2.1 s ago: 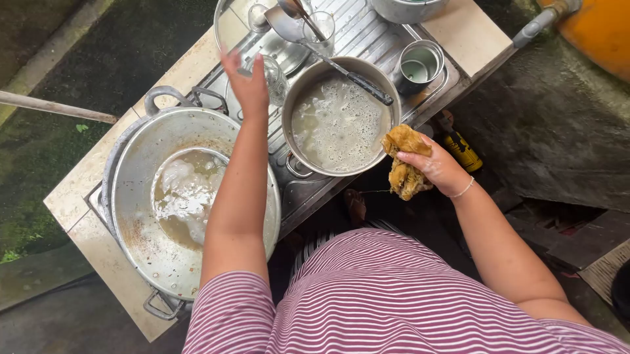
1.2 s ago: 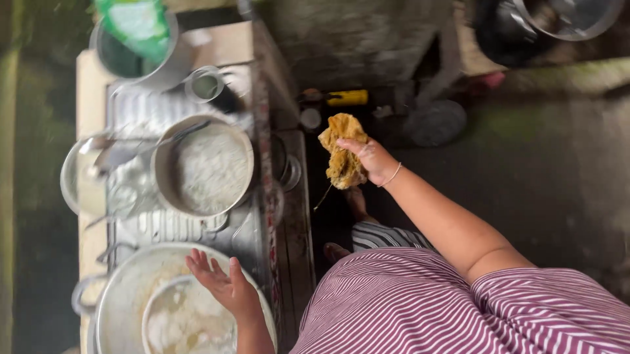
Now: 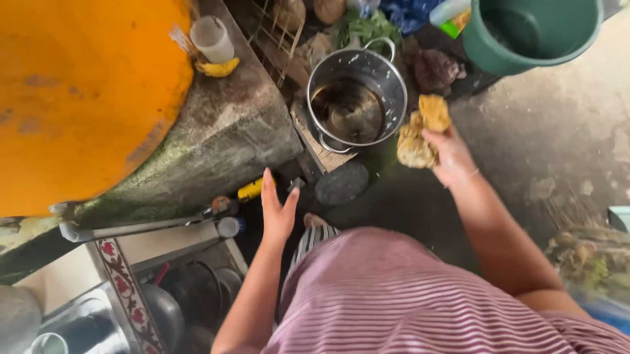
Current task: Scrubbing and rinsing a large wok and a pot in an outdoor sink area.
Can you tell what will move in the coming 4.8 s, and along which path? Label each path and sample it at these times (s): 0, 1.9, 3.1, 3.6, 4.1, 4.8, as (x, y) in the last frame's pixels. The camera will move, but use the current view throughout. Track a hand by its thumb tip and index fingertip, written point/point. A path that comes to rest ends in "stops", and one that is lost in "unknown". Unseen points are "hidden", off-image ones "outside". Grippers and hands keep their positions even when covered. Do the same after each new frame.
yellow-brown scrubbing sponge: (421, 133) (332, 150) (387, 131) (319, 111) (368, 149) (388, 110)
left hand: (295, 189)/(267, 168) (321, 153)/(321, 145) (322, 151)/(314, 146) (316, 148)/(314, 140) stops
right hand: (418, 128)/(429, 113) (331, 151)/(331, 149) (399, 129)/(402, 126) (330, 110)/(332, 109) (373, 142)/(376, 140) (393, 114)/(394, 111)

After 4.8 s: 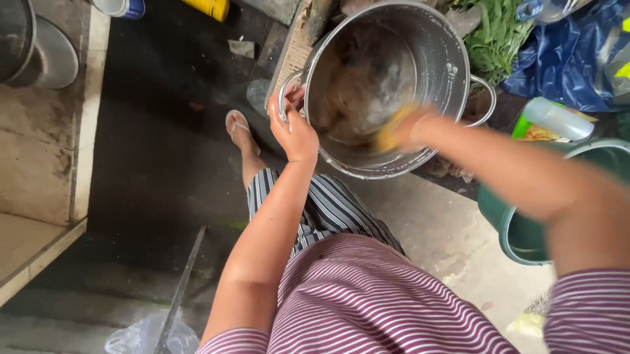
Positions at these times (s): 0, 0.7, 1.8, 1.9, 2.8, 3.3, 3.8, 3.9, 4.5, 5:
yellow-brown scrubbing sponge: (396, 128) (359, 152) (366, 48) (365, 47) (357, 42) (387, 141) (356, 153) (357, 156) (404, 113) (270, 103)
tall steel stockpot: (387, 88) (389, 87) (389, 93) (388, 98) (392, 93) (392, 93) (393, 90) (393, 88) (375, 78) (375, 78)
left hand: (280, 100)/(290, 83) (283, 102)/(295, 87) (282, 95)/(294, 84) (282, 96)/(294, 84) (285, 95)/(299, 83) (290, 97)/(302, 82) (289, 99)/(301, 84) (292, 99)/(303, 84) (236, 181)/(222, 166) (70, 339)/(63, 324)
right hand: (393, 139)/(398, 135) (355, 167)/(353, 167) (381, 38)/(379, 28) (343, 63)/(352, 51) (356, 59)/(349, 53) (385, 151)/(390, 143) (355, 160)/(364, 159) (350, 157)/(360, 156) (422, 83)/(395, 82) (275, 73)/(247, 77)

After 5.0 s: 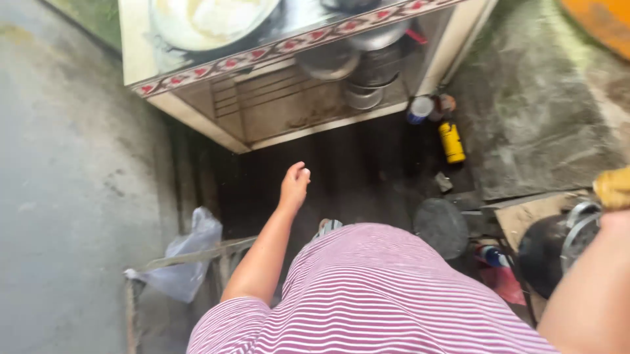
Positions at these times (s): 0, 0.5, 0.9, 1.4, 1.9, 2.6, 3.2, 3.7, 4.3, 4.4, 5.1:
yellow-brown scrubbing sponge: (613, 189) (387, 14) outside outside outside (387, 3) outside (220, 29) (276, 18) (286, 16) (365, 1)
shallow two-handled steel pot: (354, 5) (354, 5) (354, 5) (354, 5) outside outside outside outside outside outside outside
left hand: (306, 173)/(304, 165) (206, 225)/(207, 219) (203, 208)/(204, 205) (291, 32)/(289, 31) outside outside outside outside outside outside outside
right hand: outside/(623, 172) outside outside outside outside outside outside (211, 20)/(215, 27) (197, 6)/(203, 16) outside/(209, 7) outside

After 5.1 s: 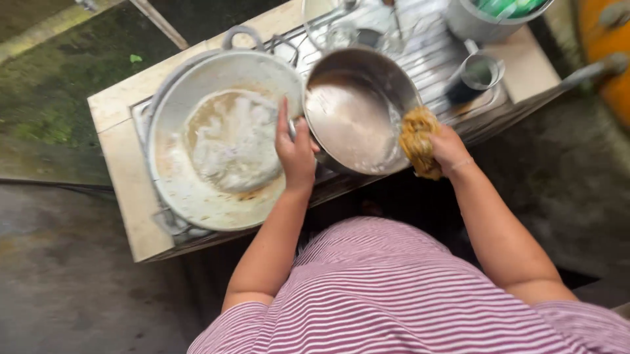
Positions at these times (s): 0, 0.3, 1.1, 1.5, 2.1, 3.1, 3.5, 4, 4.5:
yellow-brown scrubbing sponge: (420, 143) (458, 135) (399, 145) (349, 130) (342, 138) (364, 166) (386, 70) (401, 92) (352, 113)
shallow two-handled steel pot: (360, 111) (401, 117) (398, 126) (398, 123) (397, 116) (384, 121) (391, 121) (388, 124) (391, 127)
left hand: (299, 121)/(280, 99) (353, 136)/(333, 117) (343, 162)/(341, 156) (329, 165)/(342, 159) (316, 162)/(337, 146) (340, 160)/(335, 154) (342, 161)/(340, 157) stops
right hand: (412, 132)/(414, 124) (451, 126)/(451, 120) (404, 148)/(395, 136) (351, 149)/(344, 136) (343, 157)/(336, 154) (373, 166)/(368, 166) (392, 92)/(387, 87) (393, 112)/(391, 109) (342, 117)/(349, 107)

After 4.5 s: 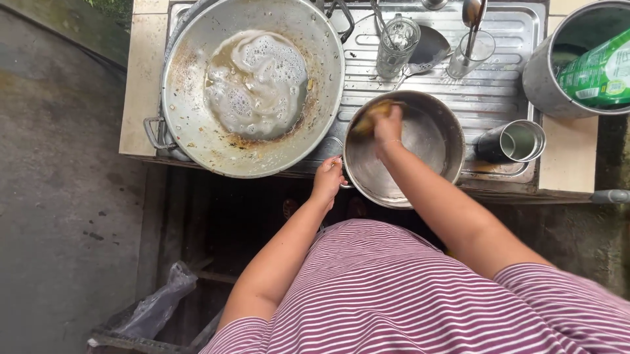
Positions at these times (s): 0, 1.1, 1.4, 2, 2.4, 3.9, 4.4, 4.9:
yellow-brown scrubbing sponge: (376, 116) (404, 130) (359, 157) (382, 182) (377, 192) (507, 98) (453, 104) (254, 127)
shallow two-handled steel pot: (404, 148) (405, 147) (404, 150) (406, 148) (404, 151) (372, 142) (328, 110) (227, 33)
left hand: (340, 160)/(343, 156) (343, 160)/(346, 157) (341, 160)/(342, 156) (341, 160)/(343, 156) (340, 162)/(341, 158) (372, 80)/(411, 52) (265, 34)/(257, 56) (57, 3)/(60, 18)
right hand: (364, 115)/(376, 109) (413, 141)/(413, 133) (359, 168)/(354, 164) (380, 186)/(384, 183) (381, 196)/(385, 199) (507, 96)/(498, 82) (435, 112)/(440, 86) (257, 99)/(238, 91)

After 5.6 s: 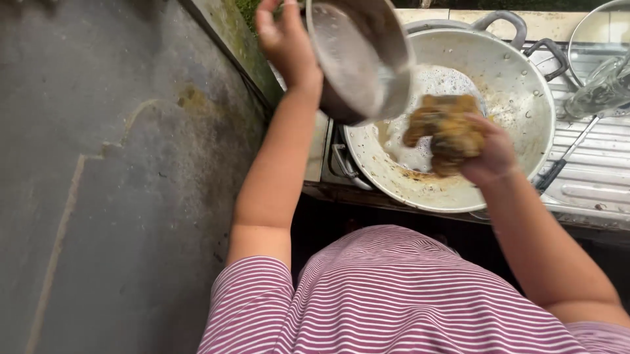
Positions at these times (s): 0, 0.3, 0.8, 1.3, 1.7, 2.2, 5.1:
yellow-brown scrubbing sponge: (446, 133) (519, 153) (529, 189) (520, 191) (548, 155) (560, 70) hidden
shallow two-handled steel pot: (356, 54) (300, 31) (310, 2) (322, 14) (319, 20) (319, 20) hidden
large aluminium wok: (448, 118) (448, 118) (448, 118) (448, 118) (448, 118) (448, 118) (481, 136)
left hand: (289, 4)/(284, 2) outside outside (278, 55)/(276, 55) (274, 91)/(273, 90) (326, 178)/(318, 172) (315, 219)/(317, 217)
right hand: (469, 114)/(445, 114) (548, 143)/(526, 124) (557, 185)/(545, 168) (545, 186)/(533, 169) (587, 129)/(567, 129) (544, 65)/(575, 63) unknown

